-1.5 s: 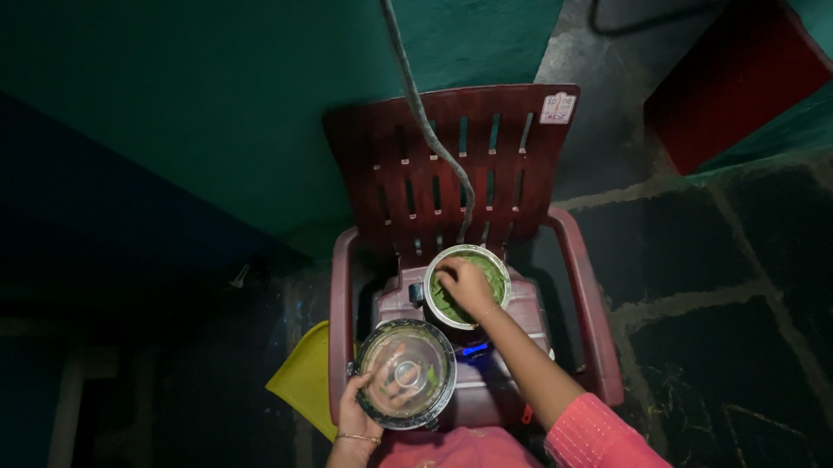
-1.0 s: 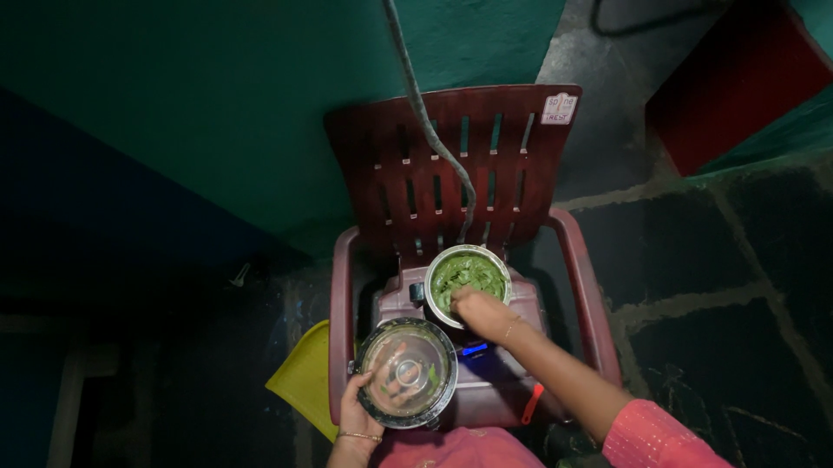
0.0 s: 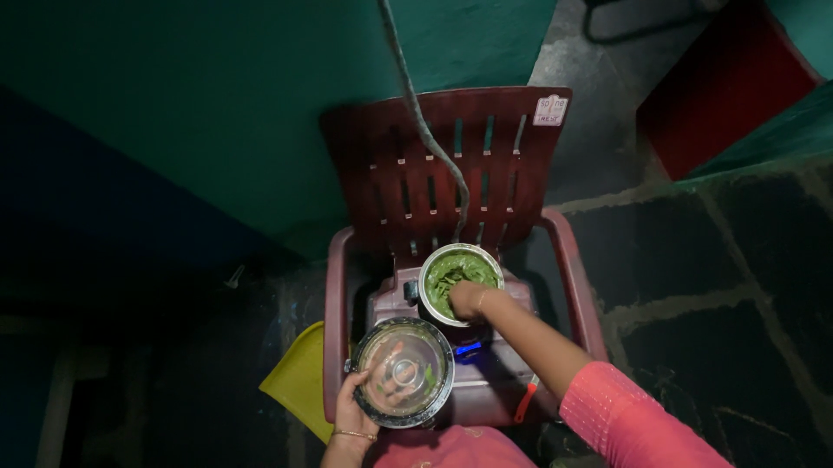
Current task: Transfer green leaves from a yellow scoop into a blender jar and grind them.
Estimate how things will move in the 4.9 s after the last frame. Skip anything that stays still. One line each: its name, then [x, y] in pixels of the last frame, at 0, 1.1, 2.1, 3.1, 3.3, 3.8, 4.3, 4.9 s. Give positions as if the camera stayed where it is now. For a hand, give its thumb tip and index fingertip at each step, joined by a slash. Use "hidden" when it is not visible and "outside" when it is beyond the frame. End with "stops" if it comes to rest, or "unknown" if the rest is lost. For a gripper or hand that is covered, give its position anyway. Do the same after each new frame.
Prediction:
right hand: [464, 310]/[463, 308] [481, 288]/[454, 277] [464, 294]/[459, 289] [478, 309]/[490, 296] [462, 306]/[471, 289] [460, 312]/[459, 311] [486, 297]/[467, 278] [490, 272]/[485, 270]

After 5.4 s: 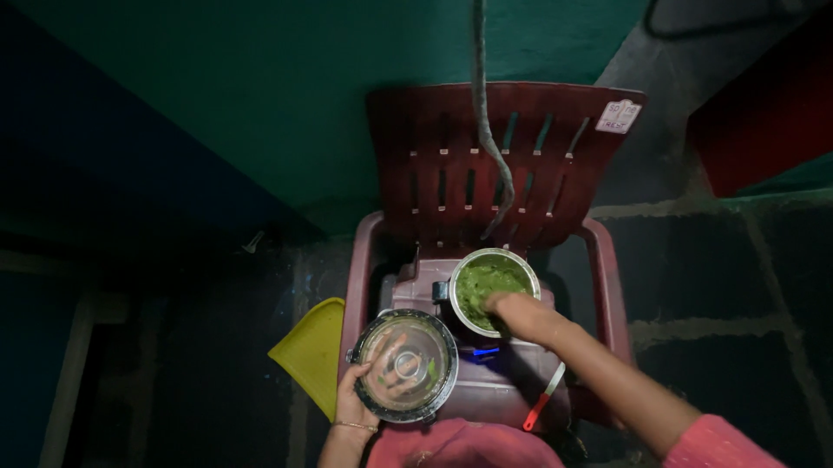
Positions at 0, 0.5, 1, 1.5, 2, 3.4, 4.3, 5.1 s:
clear round blender jar lid: [406, 365] [403, 364] [401, 364] [407, 358] [409, 351] [435, 258] [489, 298] [489, 296]
left hand: [364, 363]/[389, 337] [361, 363]/[385, 339] [360, 363]/[383, 336] [367, 358]/[387, 334] [372, 353]/[386, 334] [434, 285]/[420, 240] [502, 333]/[529, 306] [509, 359]/[528, 313]
right hand: [503, 313]/[485, 302] [494, 315]/[490, 315] [511, 284]/[506, 280] [514, 292]/[496, 276] [509, 296]/[503, 279] [507, 302]/[516, 308] [602, 318]/[596, 311] [610, 321]/[600, 312]

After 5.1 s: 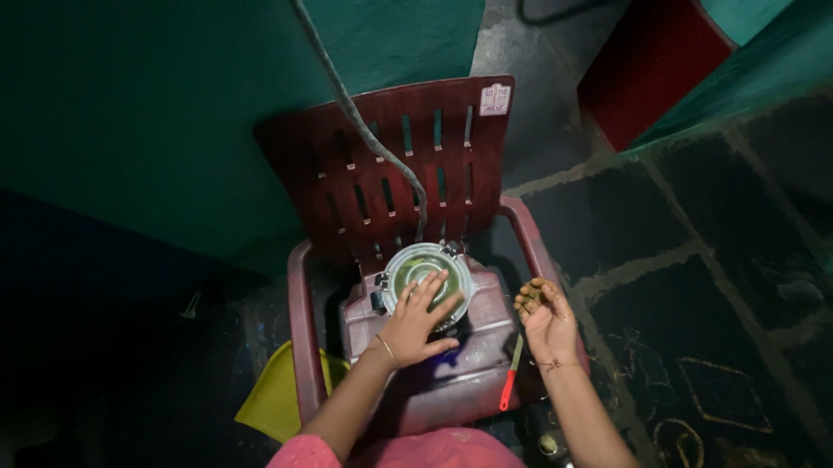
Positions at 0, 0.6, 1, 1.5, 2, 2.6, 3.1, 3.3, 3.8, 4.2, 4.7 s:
clear round blender jar lid: [427, 285] [427, 287] [428, 289] [425, 290] [426, 296] stops
left hand: [454, 343]/[465, 295] [462, 332]/[433, 254] [456, 351]/[441, 257] [399, 267]/[383, 245] [383, 257]/[387, 259] [379, 256]/[398, 277] [425, 255]/[427, 241] [448, 264]/[451, 245] [450, 261]/[451, 249] [451, 257]/[451, 250] [451, 257]/[448, 255]
right hand: [547, 290]/[537, 284] [563, 264]/[540, 264] [558, 266]/[536, 264] [559, 271]/[537, 268] [510, 248]/[495, 247] [500, 245]/[493, 243] [495, 244]/[487, 242] [494, 243]/[490, 240] [488, 244]/[490, 239] [488, 244]/[498, 237] [489, 243]/[500, 236]

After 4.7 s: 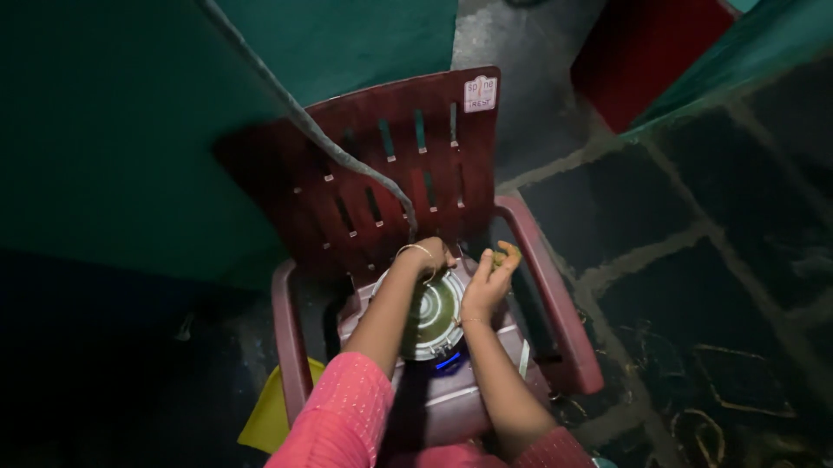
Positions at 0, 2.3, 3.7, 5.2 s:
clear round blender jar lid: [422, 311] [422, 297] [419, 284] [418, 287]
left hand: [453, 264]/[450, 262] [443, 406]/[450, 400] [461, 358]/[462, 364] [466, 345]/[457, 347]
right hand: [489, 252]/[501, 243] [428, 252]/[445, 231] [406, 229]/[415, 207] [409, 232]/[414, 208]

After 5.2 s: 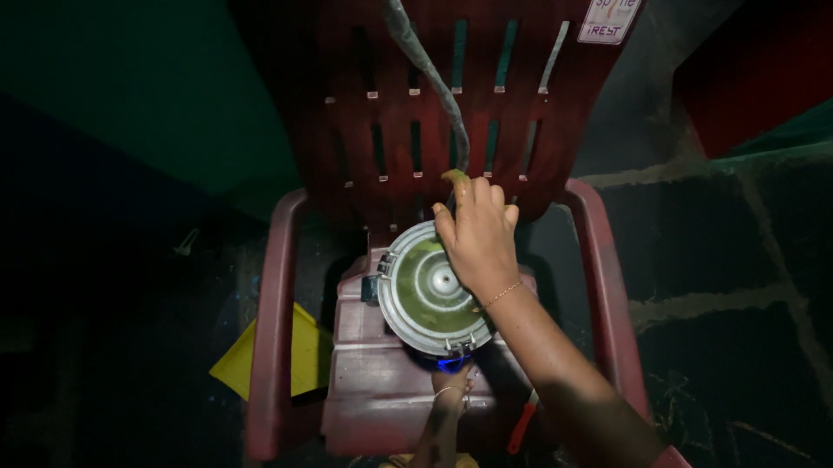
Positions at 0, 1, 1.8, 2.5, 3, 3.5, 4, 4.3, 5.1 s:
left hand: [473, 361]/[462, 362] [462, 366]/[466, 368] [477, 361]/[474, 368] [495, 348]/[489, 356] [463, 371]/[460, 377] [461, 377]/[462, 384] [441, 391]/[433, 387] [362, 315]/[359, 310] [401, 262]/[400, 265]
right hand: [436, 210]/[447, 178] [437, 205]/[453, 168] [432, 208]/[447, 170] [438, 207]/[451, 171] [433, 212]/[446, 172] [431, 212]/[445, 175] [435, 209]/[448, 172] [439, 215]/[451, 180] [464, 214]/[471, 192]

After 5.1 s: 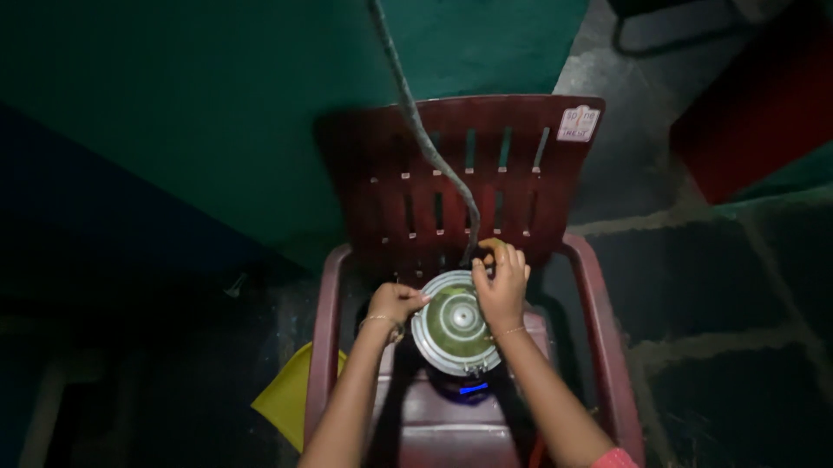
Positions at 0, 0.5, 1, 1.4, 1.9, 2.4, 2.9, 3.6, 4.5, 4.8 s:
clear round blender jar lid: [461, 321] [473, 333] [470, 336] [471, 331] [477, 321] [478, 335] [477, 335] [482, 336] [485, 328] [477, 326]
left hand: [429, 297]/[427, 300] [457, 288]/[447, 270] [512, 294]/[488, 289] [510, 292]/[491, 296] [515, 348]/[511, 309] [492, 378]/[522, 361] [498, 379]/[519, 360] [500, 380]/[522, 361] [505, 377]/[529, 354] [484, 394]/[476, 375]
right hand: [478, 263]/[484, 247] [538, 298]/[539, 287] [604, 388]/[598, 376] [589, 380]/[590, 366] [612, 409]/[612, 396] [628, 427]/[629, 416] [614, 430]/[613, 416] [623, 444]/[619, 432] [584, 431]/[578, 415] [571, 370]/[562, 362]

